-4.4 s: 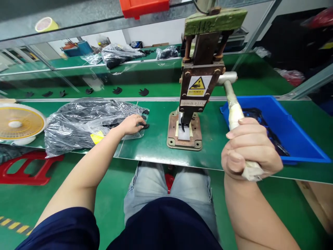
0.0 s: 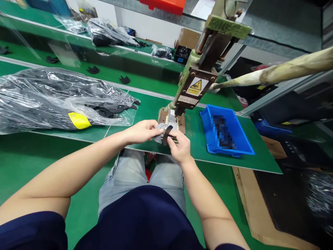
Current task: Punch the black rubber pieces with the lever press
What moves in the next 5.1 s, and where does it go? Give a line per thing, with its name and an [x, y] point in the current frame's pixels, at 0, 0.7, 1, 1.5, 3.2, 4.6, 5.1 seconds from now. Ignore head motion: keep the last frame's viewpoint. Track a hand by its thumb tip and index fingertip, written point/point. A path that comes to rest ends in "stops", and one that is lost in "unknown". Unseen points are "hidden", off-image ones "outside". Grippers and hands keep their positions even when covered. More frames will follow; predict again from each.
tape-wrapped press lever: [273, 74] [273, 74] [273, 74] [273, 74] [273, 74] [273, 74] [245, 96]
black curved rubber piece: [161, 133] [164, 136] [169, 131] [156, 123] [159, 84] stops
thin black plastic strip: hidden hidden hidden hidden hidden [176, 143] [173, 119]
left hand: [166, 130]/[156, 132] [166, 131]/[160, 127] [171, 133]/[161, 137] [161, 121]/[153, 124] [153, 125]/[150, 129] [168, 146]/[169, 145] [169, 120]/[169, 120]
right hand: [168, 138]/[167, 135] [168, 141]/[166, 138] [169, 140]/[167, 139] [176, 140]/[178, 130] unknown

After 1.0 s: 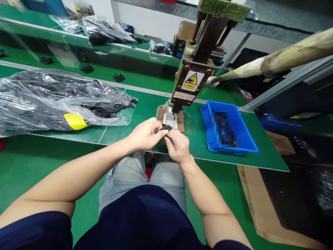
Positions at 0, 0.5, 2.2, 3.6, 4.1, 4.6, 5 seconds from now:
tape-wrapped press lever: [271, 63] [271, 63] [271, 63] [271, 63] [242, 90] [223, 108] [219, 107]
black curved rubber piece: [164, 130] [152, 122] [153, 80] stops
thin black plastic strip: hidden hidden hidden [173, 142] [171, 118] stops
left hand: [167, 132]/[157, 136] [158, 119]/[149, 123] [151, 124]/[148, 128] [165, 145]/[167, 144] [167, 118]/[168, 118] [169, 118]/[171, 119] [133, 107]/[131, 106]
right hand: [166, 140]/[164, 138] [174, 138]/[175, 129] unknown

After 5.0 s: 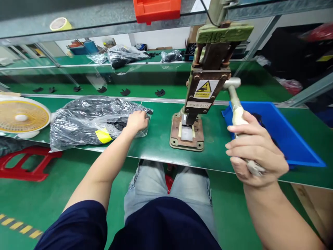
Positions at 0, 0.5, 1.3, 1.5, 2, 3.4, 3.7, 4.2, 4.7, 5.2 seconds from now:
black curved rubber piece: hidden [145, 114] [170, 122] [176, 119] [184, 127] [186, 128] stops
black curved rubber piece: hidden hidden hidden hidden hidden hidden hidden [146, 115] [146, 115] [178, 126]
left hand: [148, 119]/[146, 118] [144, 118]/[144, 114] [171, 126]/[167, 126] [177, 123]/[172, 121] [189, 126]/[181, 125] [142, 115]/[139, 112] [143, 112]/[146, 106] [144, 115]/[145, 113] [143, 119]/[143, 117] [184, 123]/[177, 126]
right hand: [231, 157]/[226, 155] [235, 153]/[231, 156] [236, 155]/[232, 156] [236, 155]/[232, 156] [237, 155]/[233, 156] [237, 157]/[232, 155] [238, 154]/[233, 156] [237, 155]/[232, 154] [240, 155]/[233, 155] [240, 155]/[232, 154]

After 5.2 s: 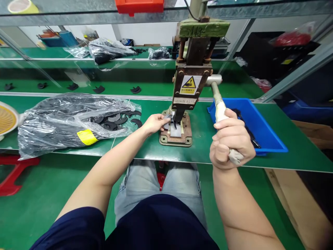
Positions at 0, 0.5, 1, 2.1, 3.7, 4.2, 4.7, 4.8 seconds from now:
tape-wrapped press lever: [221, 111] [220, 112] [219, 111] [290, 47] stops
black curved rubber piece: [175, 124] [175, 124] [175, 124] [171, 135] hidden hidden hidden hidden
black curved rubber piece: [167, 122] [169, 120] [168, 120] [139, 144] [155, 97] [151, 89] stops
thin black plastic strip: hidden hidden hidden hidden hidden hidden [231, 130] [239, 126]
left hand: [173, 119]/[166, 122] [173, 120]/[165, 122] [174, 121]/[167, 123] [166, 132]/[154, 135] [157, 99]/[155, 103] [150, 130]/[150, 129] [145, 138]/[145, 139] [145, 139]/[145, 140]
right hand: [221, 145]/[216, 145] [221, 143]/[218, 147] [221, 144]/[217, 148] [163, 136]/[166, 134] [197, 151]/[195, 141] [234, 133]/[240, 125] [232, 125]/[237, 127] [238, 127]/[241, 126]

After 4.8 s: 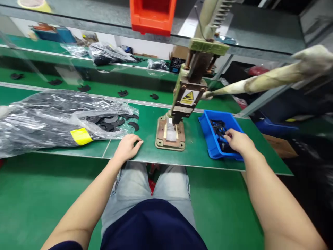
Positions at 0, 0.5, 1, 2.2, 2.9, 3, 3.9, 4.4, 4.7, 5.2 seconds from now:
tape-wrapped press lever: [263, 81] [263, 81] [263, 81] [216, 119] [212, 122] stops
thin black plastic strip: [224, 134] [196, 149] [179, 153] [176, 128] [175, 127] [175, 127] hidden hidden hidden hidden
black curved rubber piece: [134, 125] [134, 125] [134, 125] [134, 125] [134, 124] [135, 126] [168, 128] [168, 128] [169, 129] [171, 129]
left hand: [142, 142]/[141, 142] [163, 152]/[165, 144] [169, 158]/[169, 154] [169, 129]/[170, 130] [132, 127]/[137, 121] [133, 128]/[136, 122] [170, 124]/[165, 125] [173, 127]/[166, 125] [173, 127]/[168, 125] [136, 119]/[135, 118]
right hand: [223, 135]/[225, 135] [191, 151]/[188, 146] [175, 158]/[172, 154] [216, 144]/[217, 149] [206, 145]/[210, 151] [206, 145]/[210, 151] [207, 146]/[210, 151] [210, 148]/[209, 151] [209, 148]/[210, 151] [207, 145]/[209, 150]

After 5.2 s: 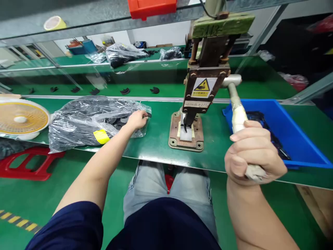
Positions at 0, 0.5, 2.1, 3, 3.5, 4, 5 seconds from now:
tape-wrapped press lever: [239, 118] [238, 120] [236, 119] [292, 80] outside stops
black curved rubber piece: [185, 128] [185, 128] [185, 128] [185, 128] [184, 143] [178, 145] hidden
black curved rubber piece: [146, 116] [147, 115] [177, 125] [177, 127] [174, 143] [170, 143] [163, 120]
left hand: [149, 118]/[149, 117] [147, 119]/[148, 116] [184, 124]/[177, 124] [184, 122]/[177, 125] [183, 139]/[172, 141] [179, 138]/[169, 141] [165, 116]/[159, 121]

